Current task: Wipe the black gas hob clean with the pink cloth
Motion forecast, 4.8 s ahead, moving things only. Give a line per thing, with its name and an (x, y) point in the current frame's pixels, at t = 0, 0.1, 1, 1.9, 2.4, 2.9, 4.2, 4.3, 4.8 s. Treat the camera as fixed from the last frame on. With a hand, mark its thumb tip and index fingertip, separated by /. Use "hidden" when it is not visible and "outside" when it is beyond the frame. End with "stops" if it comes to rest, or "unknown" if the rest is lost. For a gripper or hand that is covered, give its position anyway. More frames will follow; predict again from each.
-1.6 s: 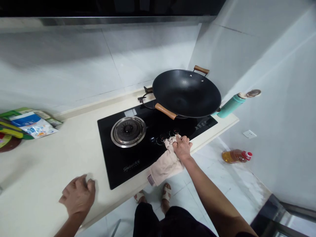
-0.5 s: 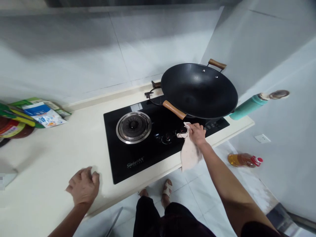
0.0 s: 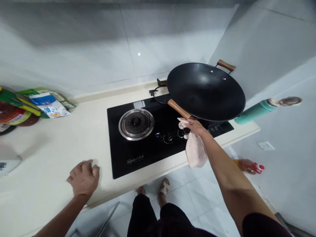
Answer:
pink cloth: (195, 148) (196, 148) (197, 146) (198, 145) (199, 144) (197, 146) (187, 150) (189, 149) (202, 139)
right hand: (185, 123)/(182, 119) (189, 123)/(187, 120) (180, 131)/(180, 133) unknown

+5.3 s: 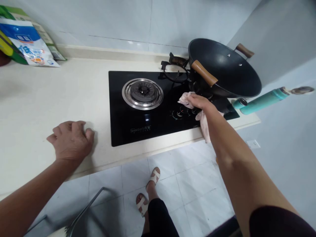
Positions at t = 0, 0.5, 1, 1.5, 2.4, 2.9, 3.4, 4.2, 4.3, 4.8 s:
pink cloth: (201, 117) (189, 103) (173, 118) (184, 123) (161, 127) (186, 130) (196, 126) (176, 132) (174, 133) (166, 140)
left hand: (90, 129)/(86, 124) (90, 129)/(84, 123) (89, 129)/(83, 125) (88, 129)/(83, 126) (88, 127)/(83, 125) (88, 128)/(82, 125) (90, 129)/(85, 125) (87, 128)/(82, 125) (93, 128)/(86, 122) (145, 144)/(148, 129)
right hand: (185, 98)/(186, 99) (156, 104)/(161, 106) (168, 128)/(171, 131) (187, 120)/(186, 114) (162, 124)/(162, 125) (197, 122)/(202, 116) (200, 114)/(199, 108) (181, 113)/(182, 105) (182, 115)/(184, 106) (170, 128)/(176, 120)

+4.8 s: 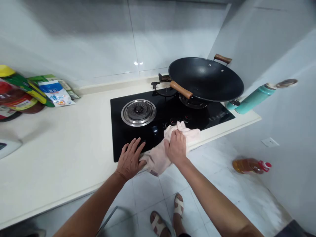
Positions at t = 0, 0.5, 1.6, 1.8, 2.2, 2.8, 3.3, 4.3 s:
pink cloth: (163, 151) (153, 142) (190, 133) (189, 135) (191, 136) stops
right hand: (165, 140)/(170, 131) (147, 128)/(154, 117) (186, 133)/(188, 125) (180, 135)/(182, 129) (179, 132)/(179, 126) (174, 132)/(174, 128) (177, 132)/(176, 129) (170, 136)/(172, 128)

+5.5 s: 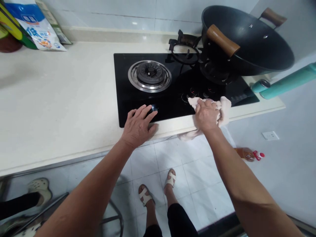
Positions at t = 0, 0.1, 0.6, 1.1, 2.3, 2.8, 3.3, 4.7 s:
pink cloth: (211, 114) (215, 114) (215, 114) (198, 113) (218, 115) (218, 113) (218, 113) (227, 108)
right hand: (197, 105)/(196, 101) (200, 107)/(198, 102) (203, 100)/(200, 99) (195, 85)/(190, 84) (207, 100)/(208, 96) (208, 93)/(205, 92) (206, 94)/(204, 92) (209, 94)/(207, 94)

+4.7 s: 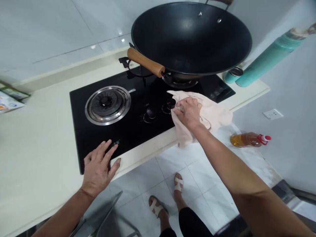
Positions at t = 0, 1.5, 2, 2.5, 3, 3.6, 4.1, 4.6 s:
pink cloth: (197, 117) (186, 126) (186, 126) (186, 126) (191, 119) (177, 132) (114, 167) (114, 162)
right hand: (175, 107)/(175, 105) (168, 117)/(168, 110) (165, 114)/(165, 109) (172, 115)/(172, 110) (180, 102)/(179, 96) (153, 125)/(157, 122) (65, 135)/(81, 151) (111, 142)/(115, 133)

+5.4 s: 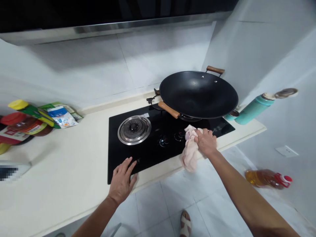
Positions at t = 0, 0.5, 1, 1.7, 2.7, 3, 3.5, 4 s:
pink cloth: (191, 149) (187, 139) (173, 127) (153, 145) (149, 149) (151, 151) (155, 141) (161, 155)
right hand: (196, 136)/(195, 131) (181, 125)/(182, 120) (164, 128)/(165, 123) (136, 157)/(141, 157) (141, 160)/(140, 151) (165, 161)/(159, 152) (206, 153)/(204, 154) (201, 149)/(200, 153)

